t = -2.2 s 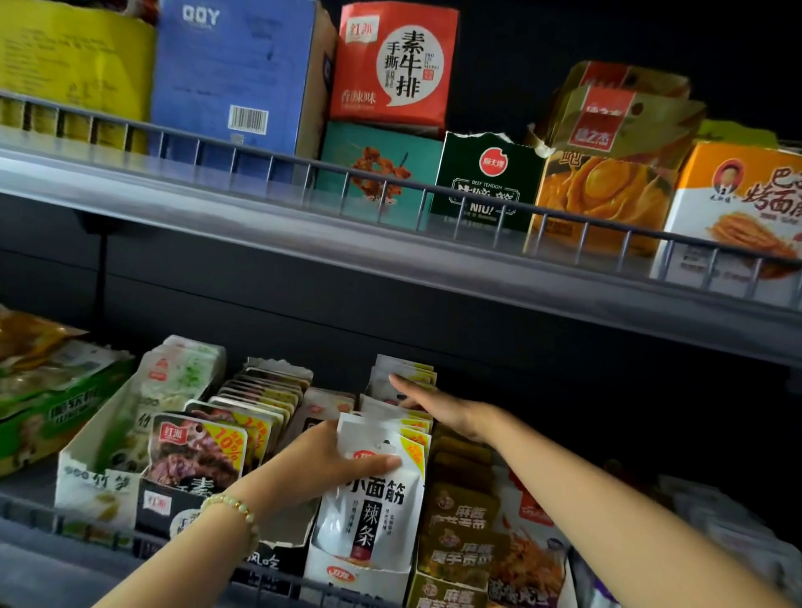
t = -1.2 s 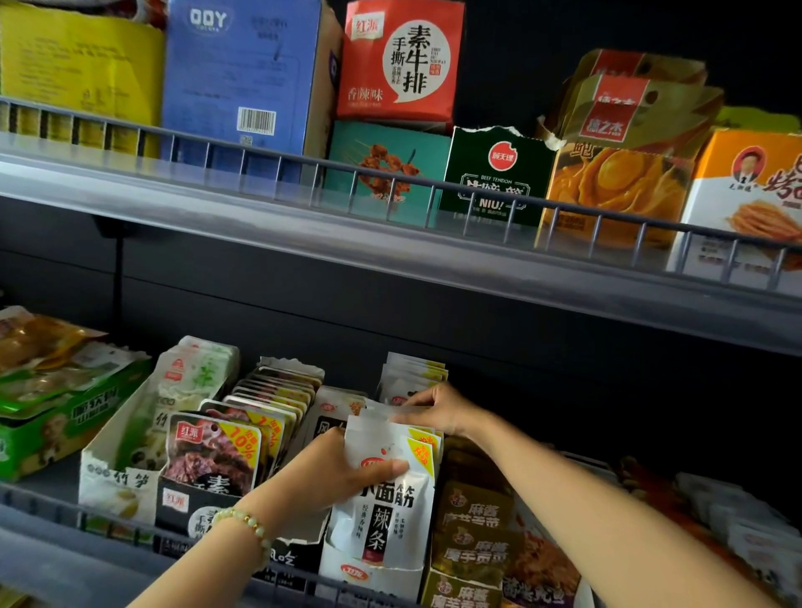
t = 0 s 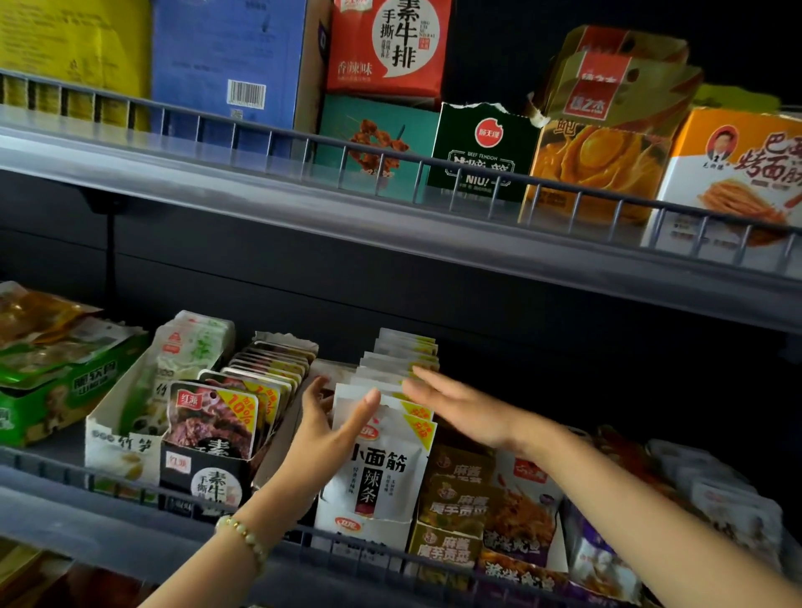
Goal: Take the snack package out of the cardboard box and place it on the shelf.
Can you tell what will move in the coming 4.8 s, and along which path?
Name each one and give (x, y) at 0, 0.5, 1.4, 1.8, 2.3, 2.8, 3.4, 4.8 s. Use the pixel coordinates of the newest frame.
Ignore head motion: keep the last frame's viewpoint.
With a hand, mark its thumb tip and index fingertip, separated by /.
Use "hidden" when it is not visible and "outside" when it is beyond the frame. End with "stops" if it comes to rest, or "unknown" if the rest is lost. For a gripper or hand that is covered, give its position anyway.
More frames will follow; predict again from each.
left hand: (378, 395)/(339, 373) (395, 388)/(372, 335) (385, 361)/(378, 357) (376, 350)/(371, 346) (218, 408)/(242, 393) (211, 432)/(239, 396) (198, 444)/(226, 413) (191, 454)/(212, 425)
right hand: (405, 378)/(408, 362) (426, 411)/(435, 370) (402, 333)/(400, 349) (404, 344)/(406, 346) (300, 378)/(318, 346) (318, 393)/(330, 369) (270, 345)/(281, 347) (205, 384)/(236, 353)

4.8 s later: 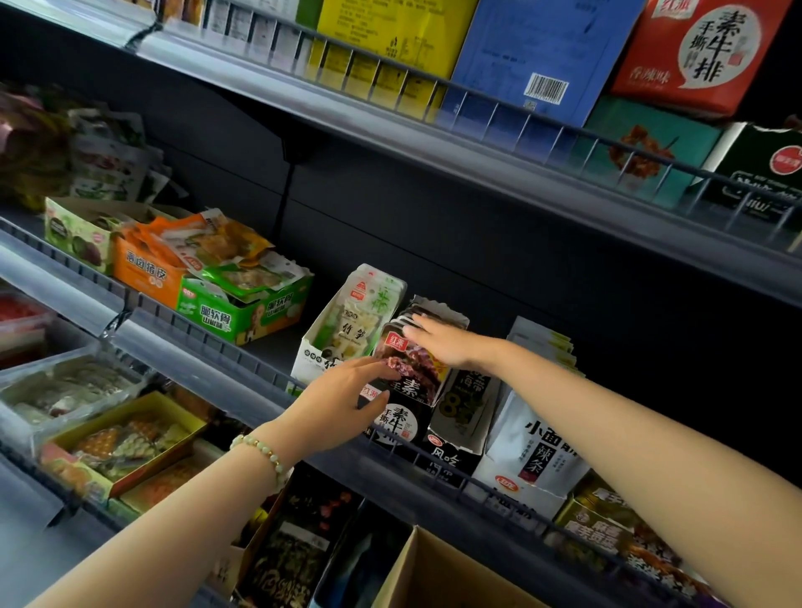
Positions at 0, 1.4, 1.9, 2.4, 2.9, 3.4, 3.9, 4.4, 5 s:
green and white bamboo shoot packet: (351, 321) (342, 324) (346, 321) (343, 319) (350, 328) (350, 328) (366, 299) (353, 312) (344, 314)
left hand: (391, 388)/(402, 368) (342, 347)/(326, 363) (339, 346)/(336, 353) (342, 347)/(341, 347) (343, 341)/(342, 341) (352, 356)/(348, 349) (335, 347)/(339, 341) (355, 361)/(347, 350) (316, 339)/(301, 302)
right hand: (398, 332)/(411, 310) (341, 328)/(356, 277) (345, 324)/(351, 257) (361, 322)/(351, 263) (383, 297)/(383, 256) (368, 326)/(371, 293) (386, 270)/(391, 276) (365, 308)/(371, 297) (343, 290)/(354, 285)

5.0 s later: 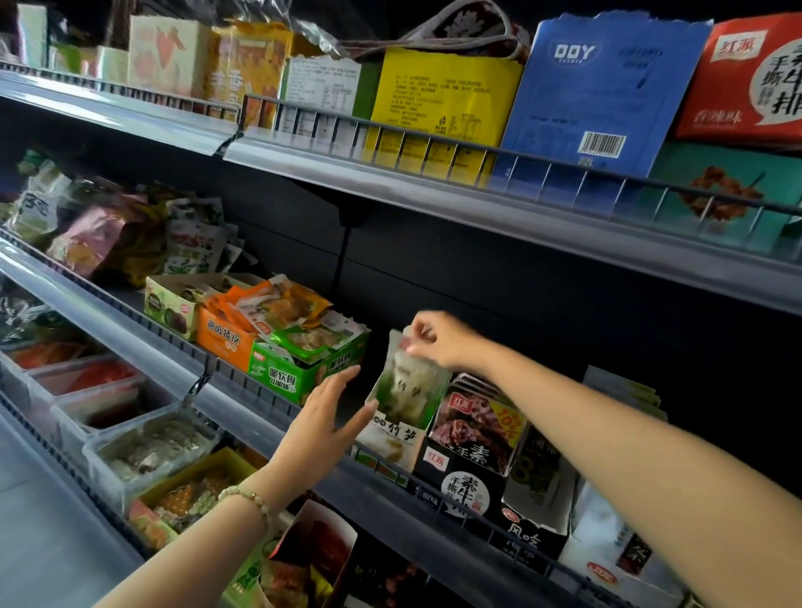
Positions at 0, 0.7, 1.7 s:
green and white bamboo shoot packet: (409, 382) (427, 344) (406, 381)
left hand: (379, 403)/(362, 364) (366, 349)/(387, 357) (402, 413)/(380, 367)
right hand: (402, 349)/(413, 344) (455, 339)/(456, 322) (419, 367)/(417, 337)

